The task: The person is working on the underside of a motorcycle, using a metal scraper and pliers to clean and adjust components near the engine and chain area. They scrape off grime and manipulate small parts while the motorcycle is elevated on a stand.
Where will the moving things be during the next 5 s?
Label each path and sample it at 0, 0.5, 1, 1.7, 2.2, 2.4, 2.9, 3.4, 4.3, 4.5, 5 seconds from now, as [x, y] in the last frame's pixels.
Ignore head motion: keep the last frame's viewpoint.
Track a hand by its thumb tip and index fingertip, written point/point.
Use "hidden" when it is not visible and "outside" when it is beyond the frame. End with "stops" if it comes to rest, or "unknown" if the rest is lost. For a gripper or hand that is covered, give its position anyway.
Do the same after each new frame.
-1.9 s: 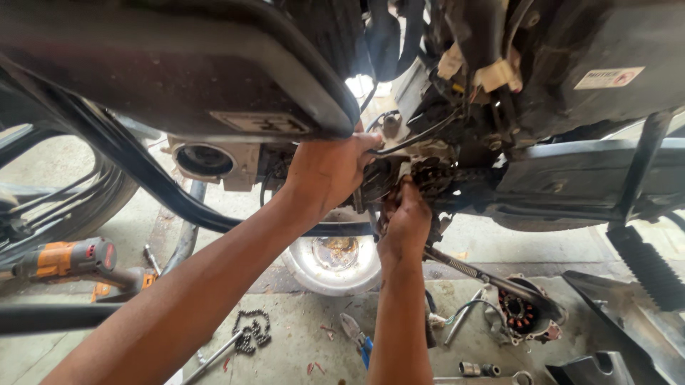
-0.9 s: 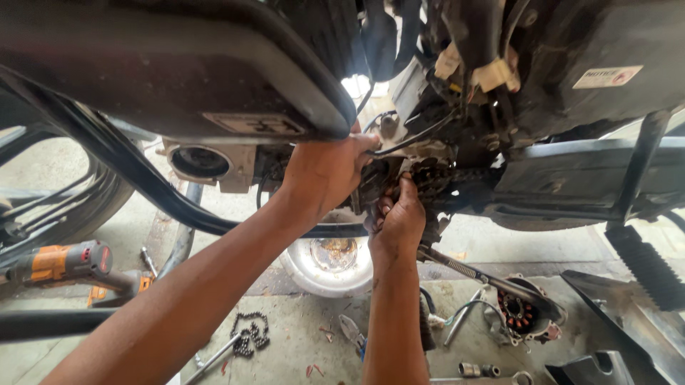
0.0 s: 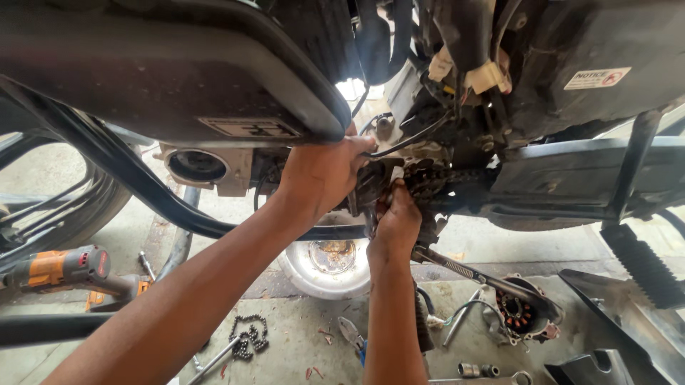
flat metal scraper: [397, 175] [395, 179] [397, 174] [399, 172] [398, 173] [399, 171] [402, 169] [402, 168] [401, 170] [398, 172] [399, 202]
left hand: [369, 149]/[365, 144] [358, 158]/[367, 143] [357, 163]/[369, 149] [356, 159]/[368, 144] [359, 157]/[370, 142] [361, 160]/[369, 151] [359, 160]/[367, 148] [357, 163]/[369, 149] [366, 164]/[373, 158] [359, 157]/[370, 145] [363, 163]/[372, 150]
right hand: [401, 180]/[386, 187] [400, 183]/[382, 193] [399, 180]/[386, 188] [401, 176]/[387, 177] [401, 180]/[387, 183] [406, 174]/[390, 177] [405, 180]/[389, 177] [408, 178]/[391, 176] [406, 179]/[390, 179] [405, 177]/[389, 174] [390, 217]/[383, 216]

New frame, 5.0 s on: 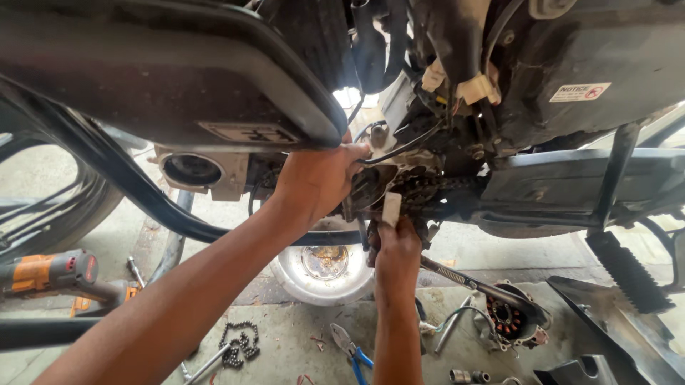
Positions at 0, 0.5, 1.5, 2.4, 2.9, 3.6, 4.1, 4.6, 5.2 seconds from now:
flat metal scraper: [392, 210] [399, 210] [412, 209] [400, 206] [399, 201] [396, 201] [397, 202] [397, 201] [394, 195]
right hand: [383, 224]/[376, 223] [419, 202]/[415, 189] [419, 220]/[420, 214] [402, 217]/[397, 231] [401, 211]/[398, 229] [399, 209]/[396, 226] [397, 209]/[397, 227] [399, 208]/[398, 228] [397, 203]/[394, 221]

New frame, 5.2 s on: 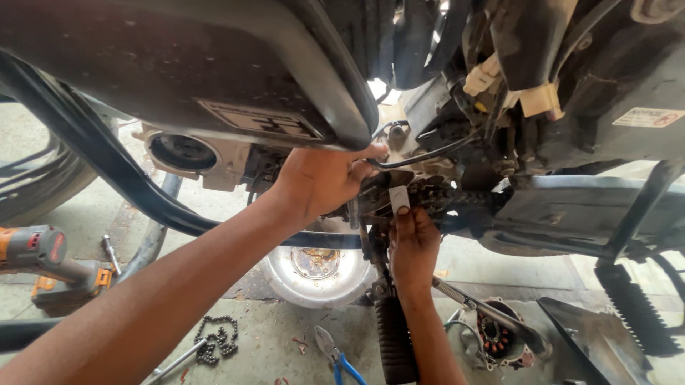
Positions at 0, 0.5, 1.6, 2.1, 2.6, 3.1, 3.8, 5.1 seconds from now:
flat metal scraper: [399, 201] [402, 204] [402, 203] [403, 199] [399, 202] [400, 201] [396, 206] [402, 224]
right hand: [402, 209]/[396, 228] [404, 212]/[398, 232] [404, 211]/[397, 233] [405, 208]/[399, 230] [404, 209]/[396, 229] [404, 209]/[397, 230] [400, 213]/[393, 232] [408, 238]/[406, 239]

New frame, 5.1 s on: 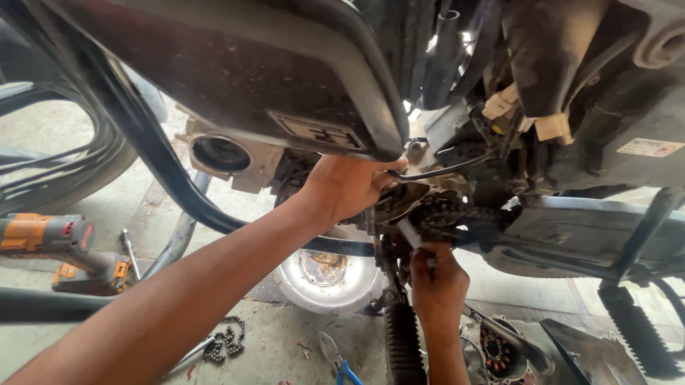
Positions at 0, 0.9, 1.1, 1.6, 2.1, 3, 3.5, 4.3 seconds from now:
flat metal scraper: [412, 236] [400, 229] [398, 229] hidden hidden hidden hidden [431, 224]
right hand: [418, 251]/[416, 251] [408, 237]/[409, 226] [407, 238]/[407, 232] [406, 240]/[406, 230] [405, 242]/[405, 234] [424, 236]/[425, 225] [430, 237]/[434, 230] [434, 229]/[440, 220]

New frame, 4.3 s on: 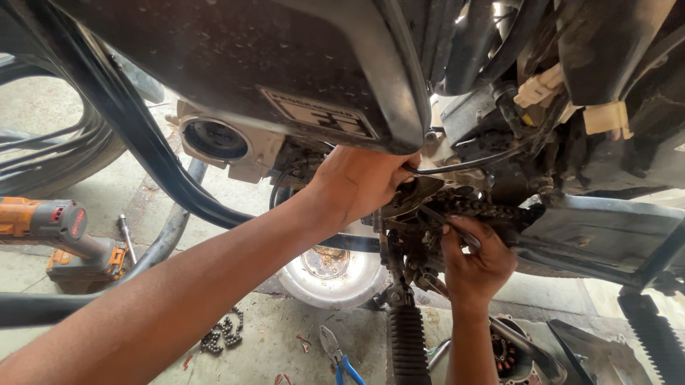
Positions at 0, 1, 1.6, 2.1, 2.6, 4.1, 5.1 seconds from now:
flat metal scraper: [441, 219] hidden hidden hidden hidden outside hidden
right hand: [445, 224]/[451, 216] [429, 233]/[432, 228] [413, 233]/[420, 229] [426, 229]/[429, 224] [428, 226]/[434, 223] [425, 382]/[440, 376] [451, 324]/[446, 332]

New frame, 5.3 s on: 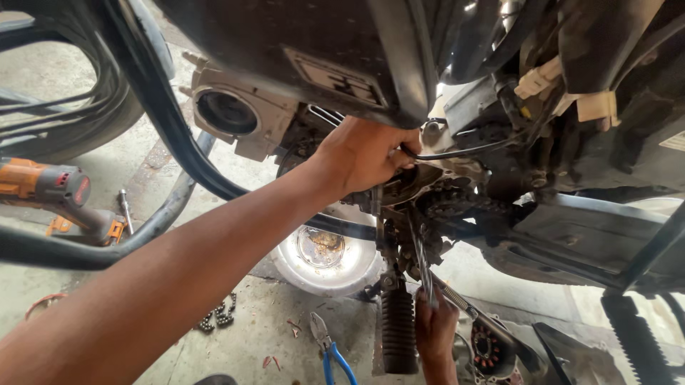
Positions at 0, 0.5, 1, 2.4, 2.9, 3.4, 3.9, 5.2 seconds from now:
long twisted metal tool: [423, 264] [421, 280] [422, 286] [410, 280] [419, 285] [409, 277] [407, 271] [428, 283]
right hand: [426, 295]/[417, 299] [423, 297]/[415, 300] [420, 295]/[412, 299] [419, 293]/[413, 297] [418, 296]/[414, 301] [412, 298]/[410, 297] [410, 301]/[414, 298] [420, 296]/[414, 299]

